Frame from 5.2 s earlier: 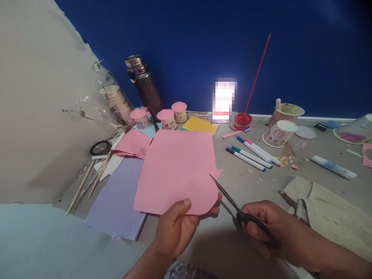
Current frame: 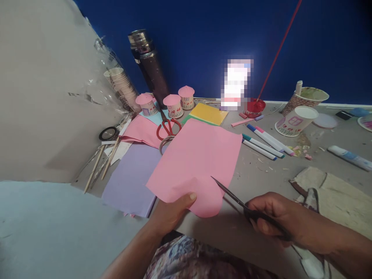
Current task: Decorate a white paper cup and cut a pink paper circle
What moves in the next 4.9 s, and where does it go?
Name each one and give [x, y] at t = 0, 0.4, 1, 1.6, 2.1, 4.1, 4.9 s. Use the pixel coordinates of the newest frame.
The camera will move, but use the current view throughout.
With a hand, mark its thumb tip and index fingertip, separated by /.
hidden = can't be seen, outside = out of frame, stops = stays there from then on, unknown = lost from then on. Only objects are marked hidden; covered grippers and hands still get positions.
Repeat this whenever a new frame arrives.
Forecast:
pink paper sheet: [196, 164] [199, 165] [203, 166] [207, 167] [210, 168] [265, 164] [248, 157]
black-handled scissors: [245, 207] [245, 208] [246, 209] [247, 210] [247, 212] [287, 211] [279, 203]
left hand: [193, 191]/[196, 177] [193, 191]/[193, 175] [194, 193]/[196, 181] [195, 196]/[198, 187] [196, 198]/[197, 190] [236, 187]/[236, 173] [227, 184]/[234, 172]
right hand: [253, 237]/[264, 232] [253, 232]/[264, 234] [251, 235]/[265, 235] [254, 233]/[264, 240] [251, 235]/[262, 240] [292, 233]/[304, 254] [293, 220]/[301, 238]

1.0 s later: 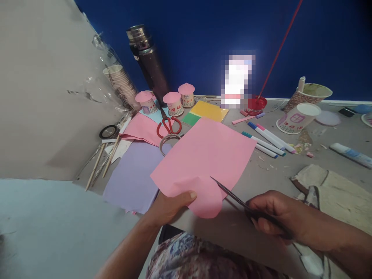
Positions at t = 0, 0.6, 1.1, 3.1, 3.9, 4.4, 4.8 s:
pink paper sheet: [203, 164] [207, 165] [211, 166] [266, 162] [248, 155] stops
black-handled scissors: [246, 206] [247, 208] [247, 209] [288, 208] [280, 200] stops
left hand: [194, 191]/[196, 179] [195, 194]/[198, 184] [196, 196]/[197, 187] [236, 185]/[236, 171] [228, 182]/[234, 170] [224, 178]/[231, 166] [227, 178]/[229, 169]
right hand: [251, 232]/[265, 232] [254, 230]/[264, 237] [252, 232]/[262, 237] [292, 230]/[304, 251] [293, 217]/[301, 235] [294, 213]/[296, 232] [301, 213]/[299, 234]

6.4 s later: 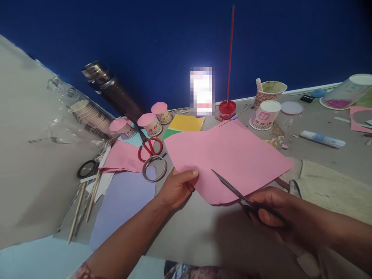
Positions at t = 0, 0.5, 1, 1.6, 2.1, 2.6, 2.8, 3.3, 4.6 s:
pink paper sheet: [226, 160] [227, 161] [228, 162] [229, 164] [229, 164] [228, 164] [229, 166] [230, 166] [228, 170]
black-handled scissors: [244, 199] hidden hidden [246, 204] [246, 205] [247, 207] [246, 208] [248, 207] [249, 209]
left hand: [202, 171]/[200, 154] [202, 173]/[201, 154] [202, 174]/[202, 155] [204, 175]/[204, 154] [203, 176]/[204, 157] [205, 175]/[203, 157] [205, 178]/[206, 157] [204, 179]/[206, 159] [204, 186]/[208, 163]

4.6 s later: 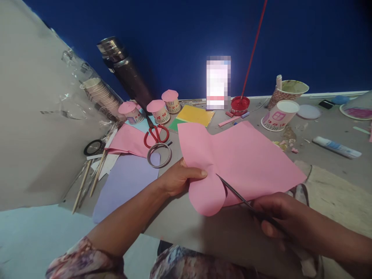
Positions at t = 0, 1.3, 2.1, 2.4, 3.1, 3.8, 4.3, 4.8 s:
black-handled scissors: [249, 205] [251, 207] [251, 209] [250, 209] [250, 212] [251, 213] [249, 205] [247, 202]
left hand: [209, 176]/[215, 155] [210, 180]/[216, 165] [209, 181]/[214, 169] [208, 183]/[212, 173] [207, 188]/[211, 175] [208, 193]/[211, 180] [211, 181]/[209, 180] [203, 148]/[191, 166]
right hand: [251, 225]/[263, 237] [249, 229]/[261, 238] [246, 232]/[264, 236] [249, 233]/[263, 239] [250, 235]/[264, 238] [252, 235]/[261, 241] [245, 227]/[263, 230] [245, 224]/[260, 226]

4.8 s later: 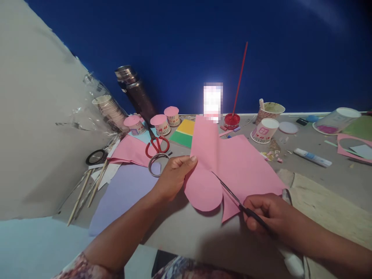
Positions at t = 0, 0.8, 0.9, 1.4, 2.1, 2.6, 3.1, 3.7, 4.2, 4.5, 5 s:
pink paper sheet: [231, 170] [233, 140] [239, 127] [248, 157] [245, 158] [245, 160] [244, 159] [245, 160] [244, 162] [244, 161] [244, 158]
black-handled scissors: [241, 206] [264, 206] [278, 208] [248, 198] [243, 187] [244, 189] [245, 190] [248, 190] stops
left hand: [202, 156]/[192, 173] [228, 154]/[206, 139] [232, 146]/[212, 138] [222, 149]/[218, 149] [220, 147]/[218, 148] [219, 149]/[218, 149] [219, 150]/[217, 150] stops
right hand: [240, 226]/[253, 229] [252, 237]/[280, 243] [265, 239]/[300, 252] [241, 214]/[256, 230] [237, 195]/[255, 215] [240, 201]/[255, 219] [240, 203]/[257, 218] [243, 195]/[257, 219] [240, 199]/[258, 220] [240, 203]/[259, 219] [242, 202]/[258, 215]

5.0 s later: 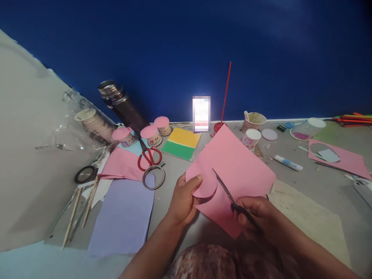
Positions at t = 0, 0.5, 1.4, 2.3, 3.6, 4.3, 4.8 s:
pink paper sheet: [230, 177] [230, 178] [232, 185] [229, 182] [230, 178] stops
left hand: [207, 174]/[206, 170] [207, 174]/[206, 170] [210, 174]/[204, 168] [205, 172]/[202, 167] [204, 167]/[198, 172] stops
right hand: [229, 217]/[242, 225] [231, 216]/[243, 227] [231, 218]/[245, 226] [227, 217]/[240, 224] [233, 206]/[243, 220] [229, 212]/[243, 221] [231, 209]/[244, 220]

